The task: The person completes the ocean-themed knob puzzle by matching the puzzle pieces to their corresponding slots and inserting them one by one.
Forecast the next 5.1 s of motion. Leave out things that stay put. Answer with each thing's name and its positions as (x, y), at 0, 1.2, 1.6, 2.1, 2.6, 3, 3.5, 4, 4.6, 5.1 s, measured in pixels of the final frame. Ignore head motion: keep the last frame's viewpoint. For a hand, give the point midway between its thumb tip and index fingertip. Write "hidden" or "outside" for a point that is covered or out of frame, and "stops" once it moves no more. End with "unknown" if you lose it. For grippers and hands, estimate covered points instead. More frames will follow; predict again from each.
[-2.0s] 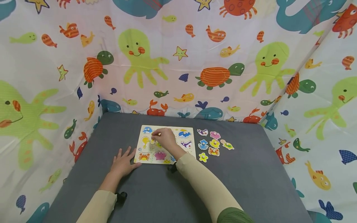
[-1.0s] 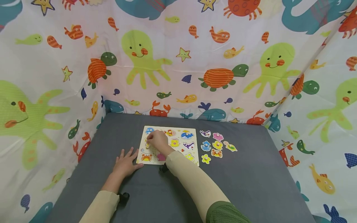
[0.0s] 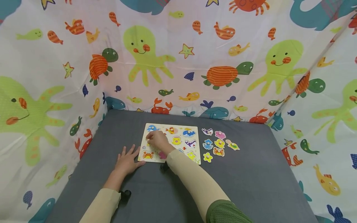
green turtle puzzle piece: (233, 146) (233, 146) (233, 146) (233, 146) (233, 146) (233, 146) (233, 146) (231, 144) (230, 141) (218, 137)
right hand: (149, 140) (166, 127) (179, 126) (198, 127) (211, 128) (223, 130) (233, 138) (233, 143) (231, 138) (219, 136)

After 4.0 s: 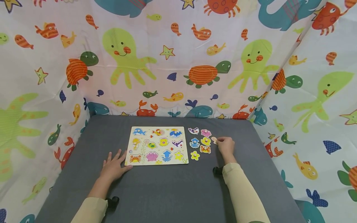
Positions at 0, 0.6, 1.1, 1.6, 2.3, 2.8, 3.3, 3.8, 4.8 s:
green turtle puzzle piece: (216, 141) (215, 138) (203, 135) (194, 134) (177, 134) (169, 136) (159, 137) (151, 141) (149, 143)
right hand: (218, 140) (216, 135) (204, 134) (194, 134) (178, 133) (168, 134) (159, 136) (153, 139) (150, 143)

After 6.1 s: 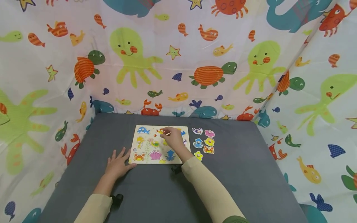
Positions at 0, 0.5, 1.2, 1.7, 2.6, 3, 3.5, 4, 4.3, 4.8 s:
round yellow fish puzzle piece: (209, 142) (209, 142) (208, 142) (207, 142) (207, 140) (204, 138) (195, 135) (185, 135) (178, 135) (170, 138)
right hand: (163, 132) (176, 130) (198, 129) (209, 137) (209, 137) (205, 135) (196, 133) (187, 133) (179, 133) (171, 135)

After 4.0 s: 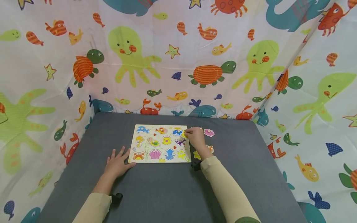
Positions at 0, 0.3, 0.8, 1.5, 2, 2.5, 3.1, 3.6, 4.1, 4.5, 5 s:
round yellow fish puzzle piece: (185, 134) (177, 134) (169, 137) (166, 140) stops
right hand: (186, 132) (179, 133) (171, 134) (167, 137) (166, 137) (166, 137) (166, 137) (166, 137) (172, 133) (184, 129) (195, 127)

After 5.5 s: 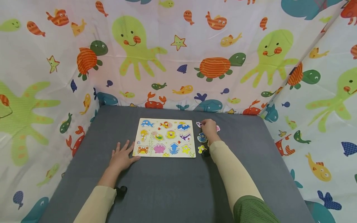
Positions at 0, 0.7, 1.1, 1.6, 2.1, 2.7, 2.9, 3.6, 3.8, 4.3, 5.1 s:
purple whale puzzle piece: (200, 125) (200, 123) (196, 125) (189, 131) (185, 136) stops
right hand: (203, 124) (202, 122) (197, 124) (192, 131) (187, 135) (186, 137) (186, 137) (186, 137) (185, 137) (193, 134) (211, 137)

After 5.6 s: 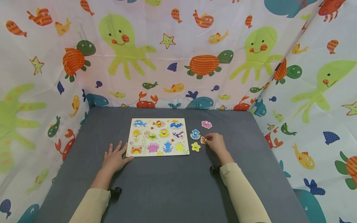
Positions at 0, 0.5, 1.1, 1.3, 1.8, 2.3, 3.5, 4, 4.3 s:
orange crab puzzle piece: (205, 140) (203, 139) (192, 135) (187, 135) (171, 136) (155, 139) (135, 146) (133, 149) (133, 149)
right hand: (206, 139) (204, 137) (193, 135) (188, 135) (172, 136) (157, 138) (137, 145) (135, 148) (135, 148)

